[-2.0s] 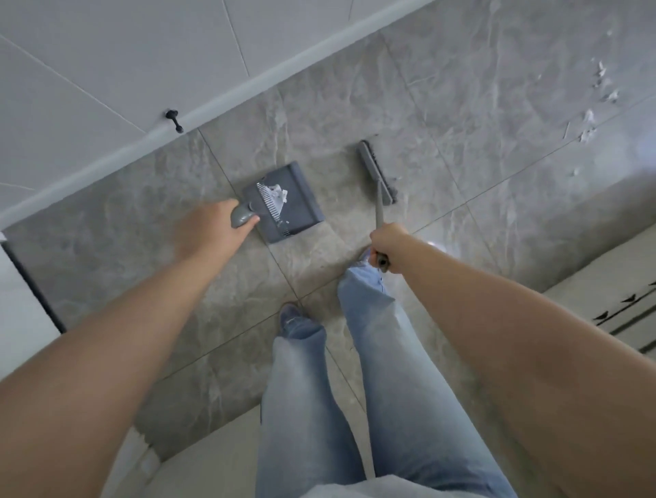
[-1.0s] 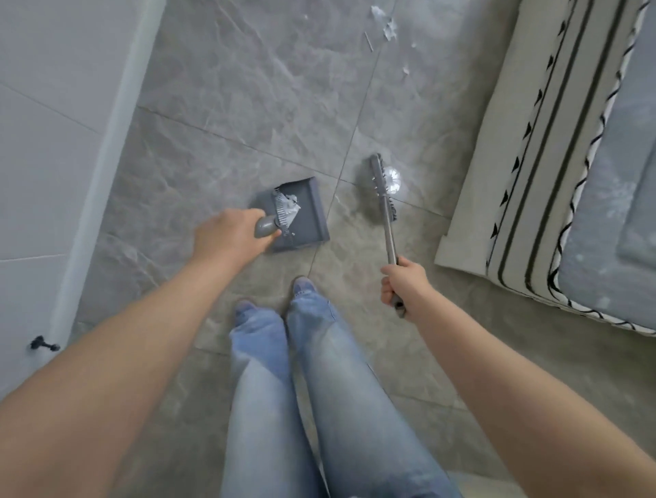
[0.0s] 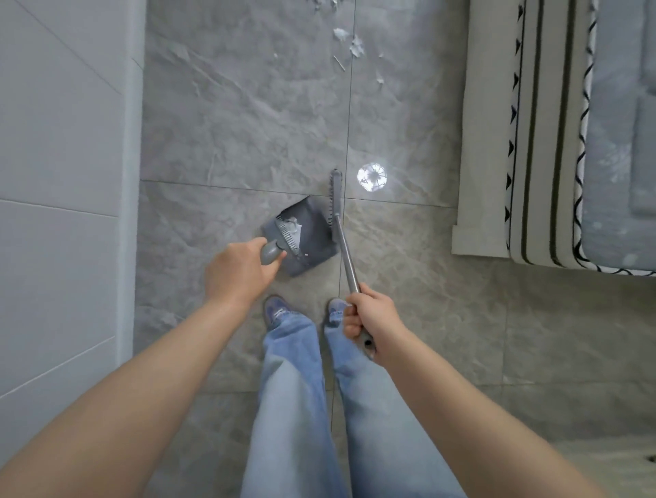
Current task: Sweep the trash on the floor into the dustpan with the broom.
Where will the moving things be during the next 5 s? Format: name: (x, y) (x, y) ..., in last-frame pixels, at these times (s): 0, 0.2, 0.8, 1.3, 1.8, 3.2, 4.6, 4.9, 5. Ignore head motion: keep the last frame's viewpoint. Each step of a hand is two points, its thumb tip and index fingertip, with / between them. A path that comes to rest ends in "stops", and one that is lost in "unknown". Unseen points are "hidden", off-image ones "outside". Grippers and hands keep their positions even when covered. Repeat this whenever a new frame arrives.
gray long-handled dustpan: (299, 236) (243, 227) (171, 225) (164, 219) (194, 151) (213, 6) outside outside outside
gray broom with metal handle: (341, 236) (326, 203) (214, 220) (216, 198) (267, 115) (248, 56) outside outside outside
left hand: (283, 252)/(260, 262) (211, 237)/(194, 250) (152, 220)/(140, 233) (152, 218)/(137, 230) (176, 155)/(159, 177) (204, 3)/(183, 19) outside outside outside
right hand: (350, 306)/(347, 287) (335, 255)/(337, 248) (240, 291)/(234, 277) (232, 259)/(223, 250) (286, 182)/(278, 177) (243, 116)/(240, 107) (184, 29)/(173, 30) outside outside

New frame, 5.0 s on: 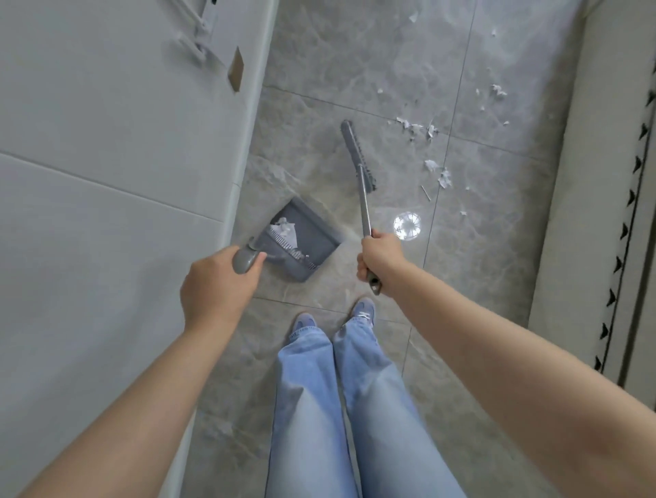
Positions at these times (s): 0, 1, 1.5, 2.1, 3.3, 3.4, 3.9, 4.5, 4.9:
gray long-handled dustpan: (295, 240) (236, 276) (226, 293) (339, 249) (535, 172) (538, 170) (544, 181) (577, 198) (583, 194)
gray broom with metal handle: (363, 189) (293, 191) (255, 286) (383, 248) (526, 197) (544, 191) (555, 206) (585, 241) (578, 216)
left hand: (262, 251)/(243, 269) (206, 305)/(197, 333) (209, 315)/(202, 344) (322, 267)/(301, 283) (525, 166)/(500, 178) (523, 166)/(501, 179) (522, 176)/(503, 182) (557, 211)/(542, 207) (552, 203)/(541, 198)
right hand: (371, 248)/(359, 240) (319, 248)/(310, 248) (305, 343)/(294, 333) (404, 307)/(394, 302) (540, 272)/(521, 254) (555, 270)/(540, 250) (548, 272)/(535, 262) (563, 298)/(560, 281) (553, 286)/(562, 260)

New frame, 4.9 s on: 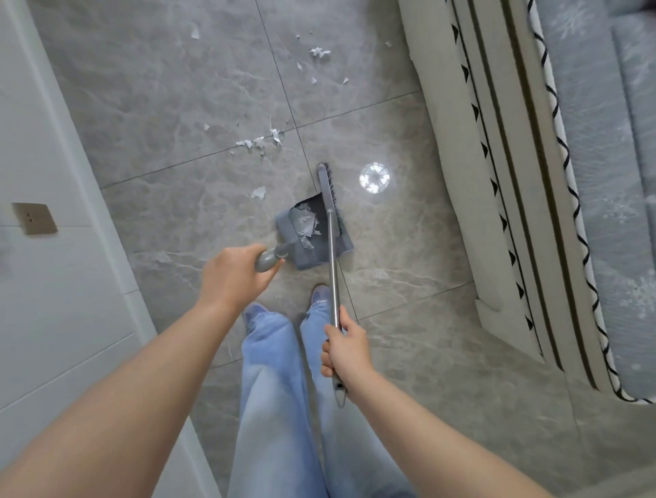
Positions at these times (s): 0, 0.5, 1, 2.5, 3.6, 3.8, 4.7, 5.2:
gray long-handled dustpan: (309, 232) (195, 227) (108, 220) (31, 181) outside outside outside (70, 124)
gray broom with metal handle: (332, 241) (256, 185) (150, 221) (90, 136) (53, 195) (30, 224) (61, 181) (137, 126)
left hand: (281, 259)/(256, 272) (144, 253)/(128, 275) (58, 240)/(49, 262) outside outside outside outside (60, 125)/(39, 146)
right hand: (330, 330)/(327, 300) (292, 250)/(288, 237) (178, 287)/(168, 278) (136, 202)/(122, 198) (102, 240)/(98, 242) (83, 268)/(81, 269) (117, 237)/(121, 215) (171, 184)/(158, 180)

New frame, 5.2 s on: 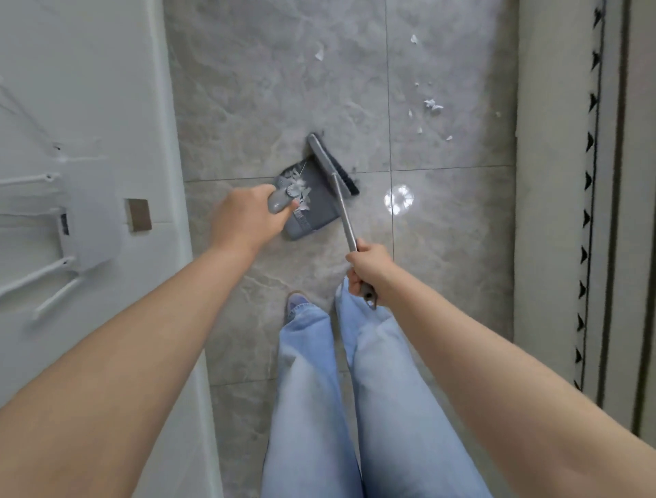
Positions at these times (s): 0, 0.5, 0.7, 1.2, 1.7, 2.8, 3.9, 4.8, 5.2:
gray long-handled dustpan: (304, 199) (418, 146) (455, 137) (479, 125) (476, 125) (387, 13) outside outside outside
gray broom with metal handle: (340, 199) (482, 136) (546, 130) (510, 144) (488, 159) (465, 46) outside outside outside
left hand: (295, 198)/(269, 214) (397, 151)/(374, 159) (435, 136)/(411, 143) (456, 126)/(432, 134) (449, 121)/(431, 127) (372, 5)/(345, 13) outside outside outside
right hand: (356, 262)/(347, 256) (487, 211)/(485, 193) (538, 180)/(536, 166) (484, 209)/(477, 198) (470, 244)/(462, 224) (461, 102)/(449, 102) (419, 37)/(413, 23) outside outside

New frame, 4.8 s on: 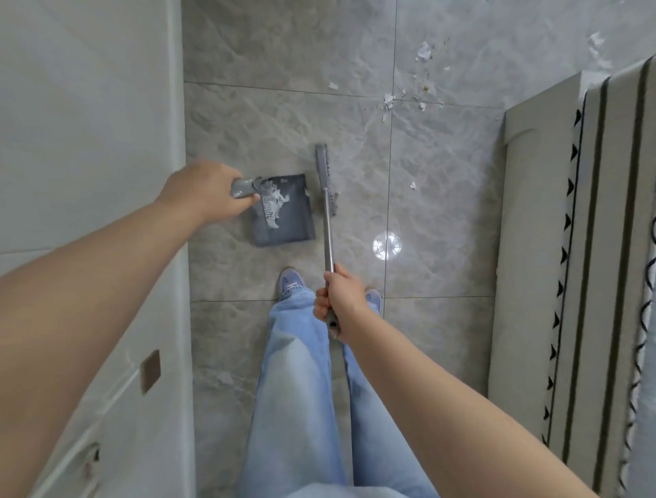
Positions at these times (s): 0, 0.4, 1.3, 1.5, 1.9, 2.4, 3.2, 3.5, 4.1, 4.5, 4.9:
gray long-handled dustpan: (281, 209) (269, 203) (213, 223) (201, 228) (162, 253) (176, 253) (334, 214) (412, 204) (474, 185) (486, 163) (476, 113)
gray broom with metal handle: (327, 211) (340, 210) (249, 228) (245, 220) (249, 168) (196, 259) (405, 184) (503, 187) (472, 201) (516, 168) (528, 114)
left hand: (259, 192)/(231, 202) (251, 199)/(227, 208) (192, 228)/(169, 246) (180, 245)/(160, 263) (147, 266)/(131, 290) (146, 288)/(138, 308) (318, 220)/(293, 232) (399, 205)/(374, 210) (455, 188)/(438, 196) (474, 148)/(449, 155) (457, 94)/(430, 103)
right hand: (331, 286)/(326, 266) (337, 269)/(329, 257) (262, 294)/(251, 286) (255, 301)/(240, 298) (276, 224)/(265, 223) (232, 323)/(217, 316) (412, 240)/(420, 249) (493, 243)/(497, 237) (464, 263)/(455, 245) (514, 238)/(499, 231) (517, 181)/(530, 166)

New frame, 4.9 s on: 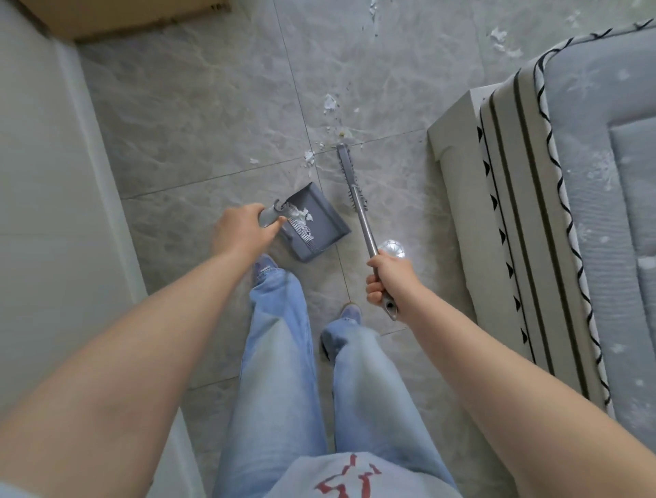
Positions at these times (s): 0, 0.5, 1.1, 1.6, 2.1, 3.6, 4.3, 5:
gray long-handled dustpan: (310, 223) (199, 170) (134, 143) (149, 139) (199, 130) (253, 104) (212, 137) (177, 163)
gray broom with metal handle: (360, 208) (246, 146) (161, 149) (238, 111) (229, 147) (286, 122) (239, 150) (257, 132)
left hand: (284, 215)/(262, 230) (158, 156)/(144, 174) (103, 136)/(93, 153) (123, 142)/(110, 154) (181, 126)/(160, 139) (237, 100)/(218, 111) (196, 144)/(171, 155) (161, 178)/(145, 194)
right hand: (370, 270)/(375, 256) (271, 203)/(264, 190) (181, 210)/(172, 202) (263, 183)/(254, 177) (247, 210)/(237, 206) (309, 205)/(307, 181) (268, 222)/(261, 214) (288, 185)/(278, 182)

